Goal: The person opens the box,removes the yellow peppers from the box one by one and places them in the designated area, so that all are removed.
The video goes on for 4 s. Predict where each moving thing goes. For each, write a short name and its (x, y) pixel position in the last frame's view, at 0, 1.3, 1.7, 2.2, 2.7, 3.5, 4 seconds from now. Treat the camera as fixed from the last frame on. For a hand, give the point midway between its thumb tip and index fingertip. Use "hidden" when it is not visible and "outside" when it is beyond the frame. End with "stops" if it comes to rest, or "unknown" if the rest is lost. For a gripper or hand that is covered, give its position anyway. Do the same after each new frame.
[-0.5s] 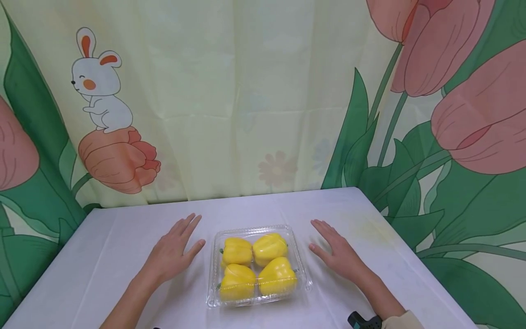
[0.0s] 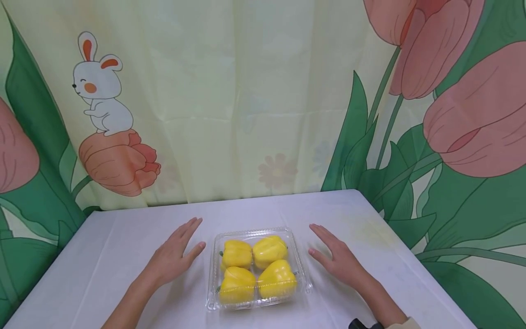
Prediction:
left hand: (205, 233) (212, 234) (214, 235) (216, 237) (219, 239) stops
right hand: (313, 239) (311, 246) (310, 248) (308, 251) (306, 253) (302, 260) (300, 269)

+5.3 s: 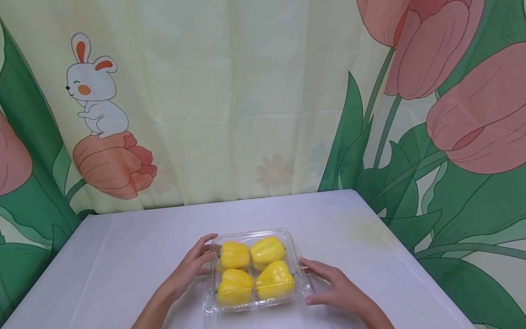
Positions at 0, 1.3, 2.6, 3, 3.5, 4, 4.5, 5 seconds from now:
left hand: (219, 243) (219, 244) (220, 243) (220, 243) (220, 243) (219, 243) (214, 246) (213, 254)
right hand: (303, 278) (305, 279) (305, 280) (308, 283) (313, 273) (308, 260) (302, 255) (298, 253)

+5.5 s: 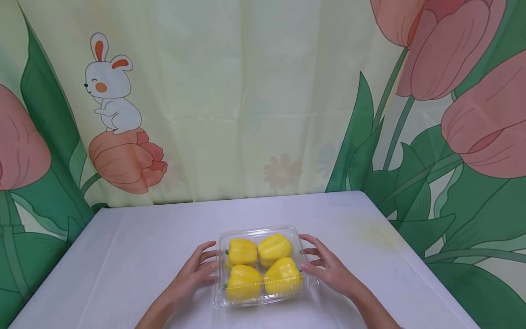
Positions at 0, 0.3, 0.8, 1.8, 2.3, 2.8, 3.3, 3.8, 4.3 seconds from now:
left hand: (220, 251) (219, 253) (218, 257) (219, 268) (219, 276) (218, 275) (220, 279) (219, 287) (220, 287)

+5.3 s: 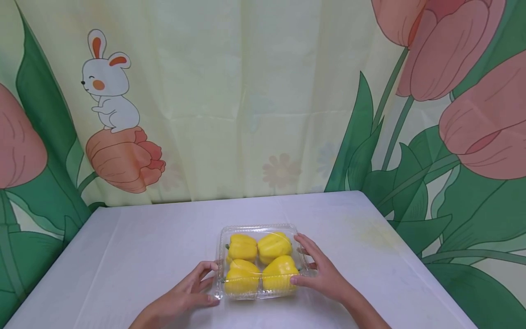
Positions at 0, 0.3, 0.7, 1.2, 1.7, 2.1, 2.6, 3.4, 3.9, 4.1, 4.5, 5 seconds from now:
left hand: (220, 285) (220, 285) (223, 277) (230, 277) (234, 275) (234, 277) (232, 278) (224, 258) (219, 248) (219, 246) (219, 242) (221, 240)
right hand: (293, 256) (293, 256) (294, 256) (290, 257) (292, 255) (295, 255) (303, 245) (303, 246) (298, 250) (297, 251) (297, 253) (293, 256)

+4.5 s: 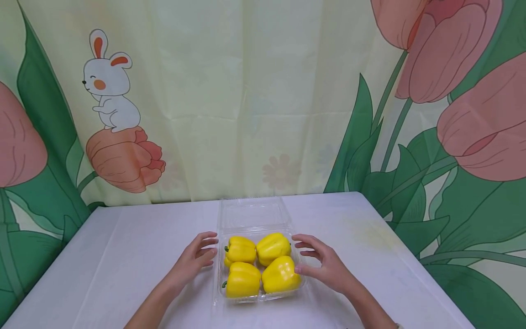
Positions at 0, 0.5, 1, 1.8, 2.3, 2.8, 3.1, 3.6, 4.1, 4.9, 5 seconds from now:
right hand: (296, 253) (292, 256) (290, 262) (288, 270) stops

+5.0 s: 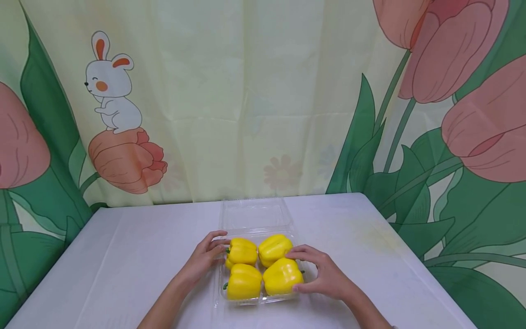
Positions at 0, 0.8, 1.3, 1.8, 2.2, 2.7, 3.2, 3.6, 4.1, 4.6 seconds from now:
yellow bell pepper: (283, 277) (283, 275) (285, 274) (287, 270) (288, 267) (289, 265) (290, 262) (290, 257) (293, 249) (297, 243)
right hand: (289, 273) (291, 270) (293, 268) (297, 263) (299, 260) (299, 259) (299, 255) (301, 250) (305, 243) (307, 237)

